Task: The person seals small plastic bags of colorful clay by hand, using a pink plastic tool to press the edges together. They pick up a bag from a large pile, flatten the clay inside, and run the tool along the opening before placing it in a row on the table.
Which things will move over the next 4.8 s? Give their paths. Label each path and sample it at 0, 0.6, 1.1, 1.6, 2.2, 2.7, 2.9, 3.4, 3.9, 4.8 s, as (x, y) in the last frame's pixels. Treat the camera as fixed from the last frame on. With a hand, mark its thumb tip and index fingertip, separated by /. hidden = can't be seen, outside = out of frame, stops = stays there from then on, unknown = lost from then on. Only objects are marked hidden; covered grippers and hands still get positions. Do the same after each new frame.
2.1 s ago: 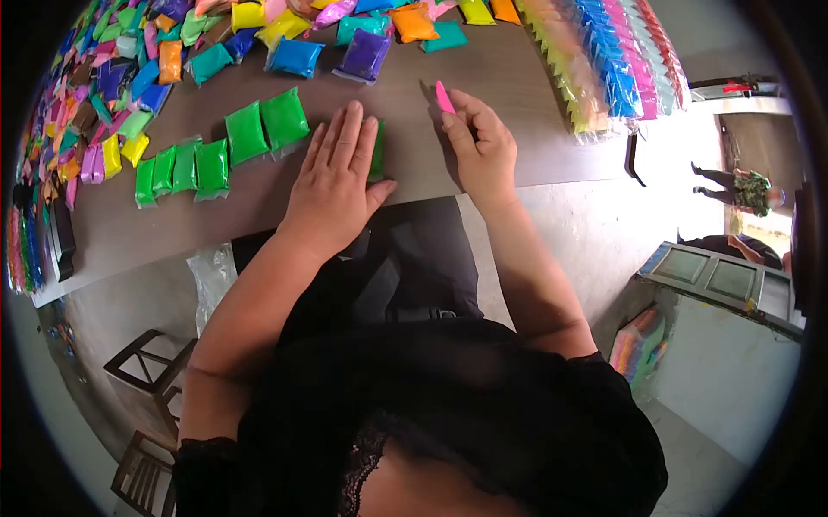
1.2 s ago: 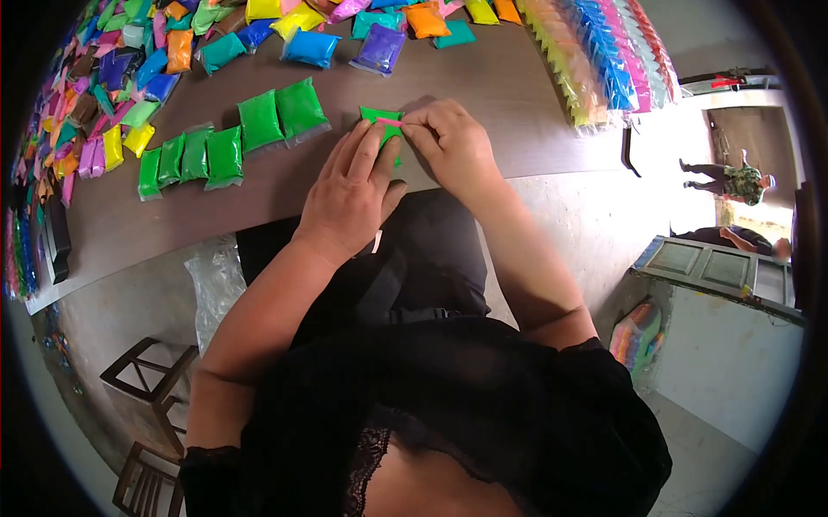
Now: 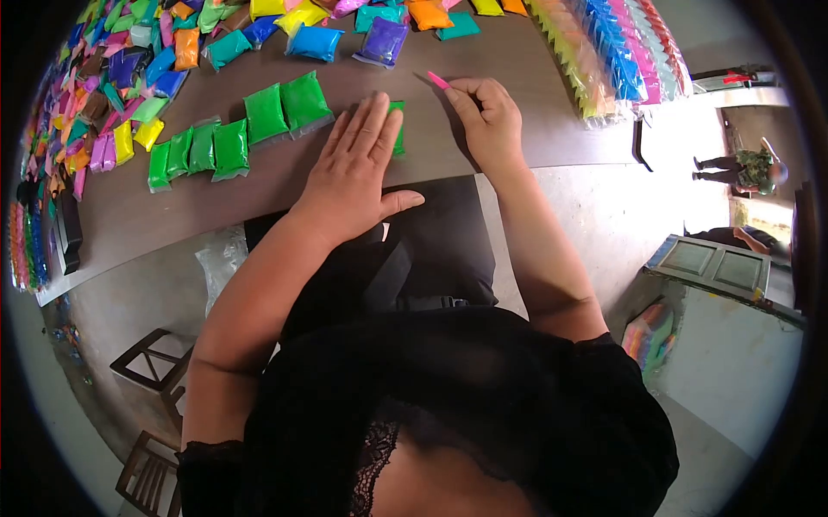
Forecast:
pink plastic tool: (440, 81) (441, 83) (443, 81) (440, 81) (414, 118) (399, 112) (391, 108) (397, 104) (411, 107) (435, 93)
green clay bag: (388, 129) (394, 159) (396, 132) (393, 134) (390, 138) (390, 135) (390, 136) (394, 136) (391, 136) (348, 98)
left hand: (412, 193)/(398, 109) (395, 188)/(406, 140) (402, 129)/(397, 70) (411, 175)/(409, 128) (397, 179)/(399, 139) (395, 178)/(402, 148) (395, 179)/(401, 149) (390, 185)/(398, 155) (375, 209)/(389, 187) (240, 132)/(234, 105)
right hand: (451, 91)/(454, 88) (453, 93)/(456, 89) (453, 94)/(456, 90) (453, 93)/(455, 90) (427, 122)/(431, 118) (418, 115)/(417, 109) (408, 105)/(405, 101) (396, 126)/(402, 109) (404, 138)/(410, 129) (420, 103)/(430, 98)

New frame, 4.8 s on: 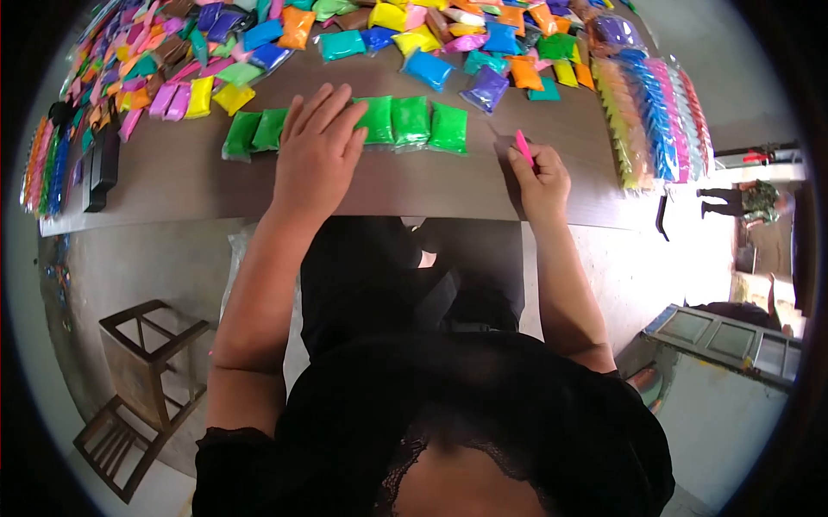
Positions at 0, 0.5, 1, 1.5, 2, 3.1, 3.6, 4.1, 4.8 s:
pink plastic tool: (524, 147) (518, 151) (516, 153) (516, 152) (490, 145) (495, 143) (433, 126) (568, 153) hidden
green clay bag: (449, 129) (449, 129) (449, 129) (453, 135) (449, 151) (448, 153) (404, 133) stops
green clay bag: (410, 121) (410, 121) (410, 121) (410, 121) (410, 121) (376, 125) (374, 129) stops
green clay bag: (374, 120) (374, 120) (374, 120) (374, 120) (374, 120) (336, 118) (334, 125) (333, 132) (333, 132)
green clay bag: (319, 142) (319, 142) (284, 141) stops
left hand: (356, 129)/(358, 103) (405, 152)/(402, 102) (280, 136)/(270, 105) (456, 160)/(461, 112) (449, 191)/(460, 166) (395, 148)/(398, 114) (397, 155)/(398, 107) (524, 230)/(536, 228) (536, 228)/(549, 233)
right hand: (511, 153)/(518, 150) (509, 158)/(514, 154) (507, 157)/(513, 155) (507, 157)/(510, 153) (499, 156)/(503, 154) (480, 145)/(488, 132) (421, 137)/(425, 109) (556, 151)/(549, 151) outside

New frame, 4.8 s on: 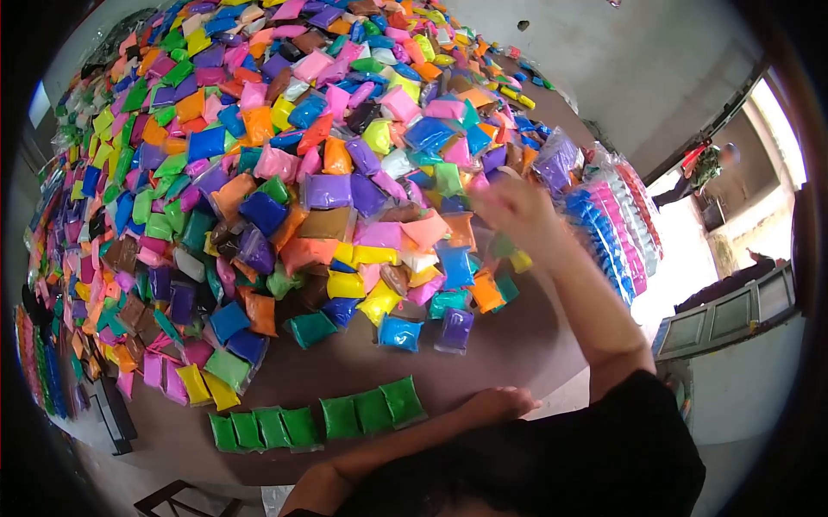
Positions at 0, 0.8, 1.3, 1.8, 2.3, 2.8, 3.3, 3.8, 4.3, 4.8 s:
pink plastic tool: hidden hidden (576, 375) (547, 383) (549, 341) (532, 342) hidden hidden hidden hidden
light green clay bag: hidden (374, 120) (561, 379) (528, 389) (529, 358) (508, 357) (486, 356) stops
left hand: (521, 412)/(533, 408) (521, 410)/(525, 403) (530, 395)/(520, 349) (533, 402)/(541, 376) (523, 381)/(514, 342) (511, 398)/(516, 352) (518, 387)/(530, 370) (525, 395)/(533, 371) (519, 386)/(523, 377) (531, 383)/(538, 370)
right hand: (478, 204)/(477, 198) (368, 133)/(367, 112) (564, 380)/(563, 366) (534, 392)/(533, 379) (529, 356)/(531, 352) (520, 349)/(519, 342) (475, 271)/(475, 245) (312, 205)/(322, 162) (360, 208)/(337, 198) (275, 210)/(280, 179)

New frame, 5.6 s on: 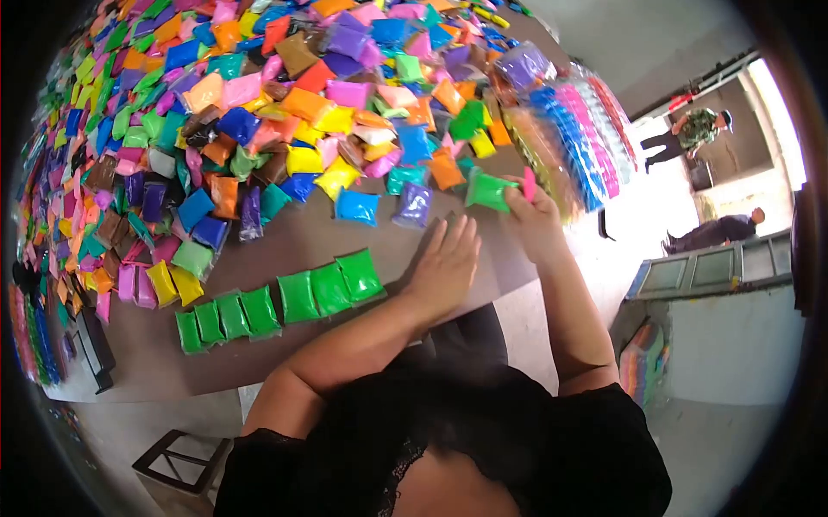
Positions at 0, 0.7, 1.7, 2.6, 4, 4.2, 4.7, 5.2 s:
pink plastic tool: (529, 185) (481, 214) (499, 238) (485, 250) (464, 268) (468, 261) (459, 241) (473, 230)
light green clay bag: (428, 236) (412, 233) (410, 246) stops
light green clay bag: (490, 191) (452, 250) (464, 265) (453, 257) (452, 261) (455, 263) (456, 264) (456, 275)
left hand: (471, 266)/(477, 238) (429, 250)/(435, 227) (457, 299)/(470, 280) (455, 288)/(469, 275) (451, 290)/(458, 275) (449, 285)/(458, 276) (451, 282)/(458, 275) (452, 304)/(450, 261)
right hand: (499, 194)/(494, 184) (465, 230)/(466, 221) (495, 248)/(487, 248) (488, 262)/(487, 257) (475, 273)/(473, 270) (483, 263)/(480, 260) (471, 245)/(472, 240) (480, 240)/(480, 235)

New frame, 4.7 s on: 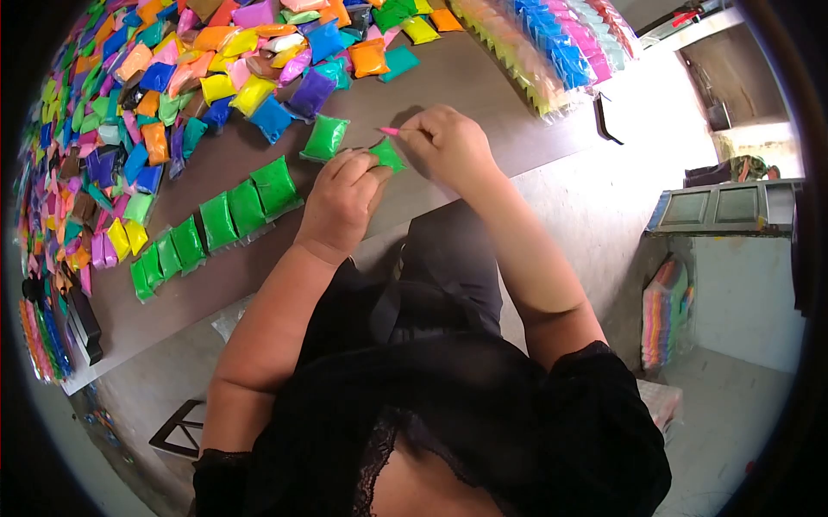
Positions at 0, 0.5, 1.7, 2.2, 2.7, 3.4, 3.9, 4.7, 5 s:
pink plastic tool: (391, 132) (405, 116) (407, 113) (400, 118) (396, 140) (408, 121) (411, 128) (424, 138) (410, 149)
left hand: (381, 181)/(386, 169) (382, 207)/(358, 147) (376, 202)/(392, 167) (365, 189)/(383, 169) (367, 185)/(379, 166) (366, 187)/(382, 166) (371, 182)/(375, 138) (365, 198)/(384, 166) (364, 196)/(384, 167)
right hand: (406, 134)/(409, 131) (415, 126)/(418, 123) (414, 121)/(420, 119) (411, 125)/(415, 125) (406, 150)/(407, 143) (415, 132)/(422, 122) (409, 140)/(406, 133) (433, 148)/(436, 141) (420, 160)/(425, 156)

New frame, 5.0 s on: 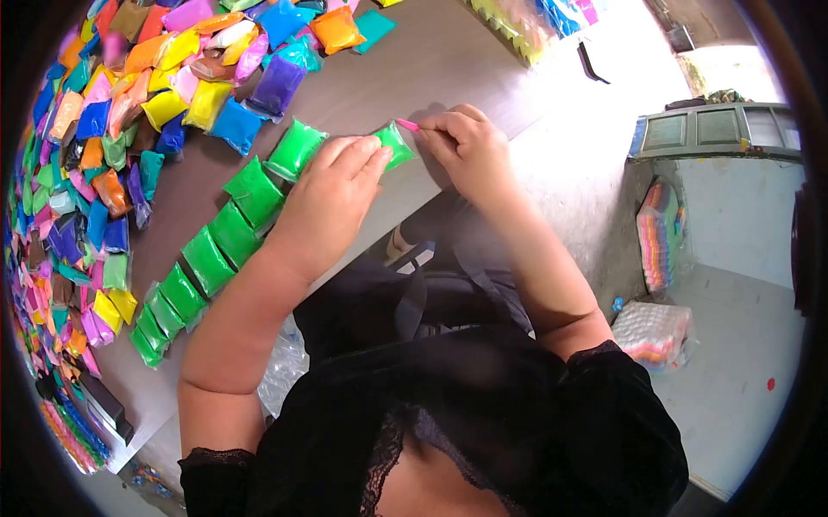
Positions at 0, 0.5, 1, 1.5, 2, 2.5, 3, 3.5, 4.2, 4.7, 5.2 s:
pink plastic tool: (409, 125) (397, 137) (384, 143) (394, 112) (380, 115) (365, 113) (406, 136) (402, 147) (421, 128) (427, 131) (437, 125)
light green clay bag: (391, 147) (377, 145) (371, 141) (369, 140) (371, 139) (370, 139) (378, 153) (362, 151) (378, 162) (379, 161) (391, 159)
left hand: (370, 190)/(387, 153) (349, 173)/(369, 149) (369, 184)/(381, 160) (366, 181)/(379, 159) (366, 187)/(384, 160) (361, 186)/(383, 160) (374, 176)/(370, 131) (371, 160)/(376, 146) (377, 164)/(389, 151) (390, 178)/(395, 153) (392, 177)/(395, 151)
right hand: (424, 136)/(427, 130) (413, 148)/(406, 136) (403, 154)/(404, 143) (414, 118)/(413, 114) (400, 116)/(400, 109) (381, 117)/(380, 113) (395, 165)/(390, 137) (387, 168)/(382, 161) (404, 153)/(404, 152) (402, 153)/(403, 153) (412, 147)/(413, 147)

